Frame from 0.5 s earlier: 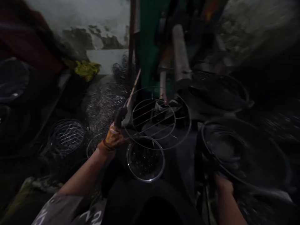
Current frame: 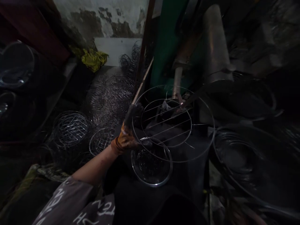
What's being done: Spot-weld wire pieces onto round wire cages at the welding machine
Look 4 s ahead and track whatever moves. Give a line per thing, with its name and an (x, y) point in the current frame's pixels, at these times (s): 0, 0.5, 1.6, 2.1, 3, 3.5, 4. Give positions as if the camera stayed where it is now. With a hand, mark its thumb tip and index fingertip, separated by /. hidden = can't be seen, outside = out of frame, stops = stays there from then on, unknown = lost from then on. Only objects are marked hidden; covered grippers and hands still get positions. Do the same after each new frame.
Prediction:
round wire cage: (171, 124) (172, 128) (175, 130) stops
dark-handled pliers: hidden (186, 184) (178, 183) (172, 180) (177, 181) (185, 179) (173, 180)
left hand: (143, 127)/(133, 109) (149, 150)/(137, 119) (157, 157)/(143, 123) (158, 153)/(144, 123) (155, 147)/(142, 120) (159, 152)/(143, 121) (160, 150)/(143, 122)

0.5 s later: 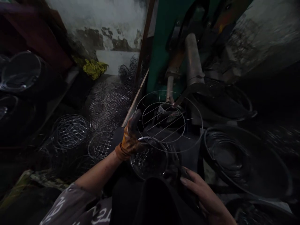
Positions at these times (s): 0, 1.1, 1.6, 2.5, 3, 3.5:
dark-handled pliers: (180, 172) (174, 172) (169, 170) (173, 170) (180, 168) (169, 168)
left hand: (148, 142)/(137, 116) (155, 146)/(143, 118) (156, 142)/(143, 118) (153, 139)/(142, 116) (156, 143)/(143, 117) (157, 141)/(143, 117)
right hand: (178, 176)/(170, 169) (172, 174)/(164, 168) (165, 170)/(158, 168) (169, 168)/(164, 173) (179, 167)/(174, 174) (167, 168)/(159, 174)

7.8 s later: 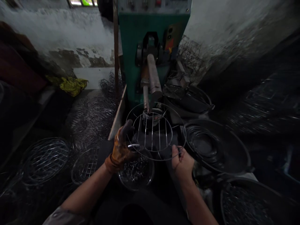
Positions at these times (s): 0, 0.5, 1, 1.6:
round wire cage: (155, 131) (137, 122) (135, 116) (134, 111)
left hand: (144, 148)/(130, 123) (134, 144)/(112, 128) (136, 133)/(115, 119) (135, 128)/(114, 115)
right hand: (173, 146)/(171, 152) (158, 127)/(159, 134) (153, 117)/(155, 123) (153, 111)/(155, 118)

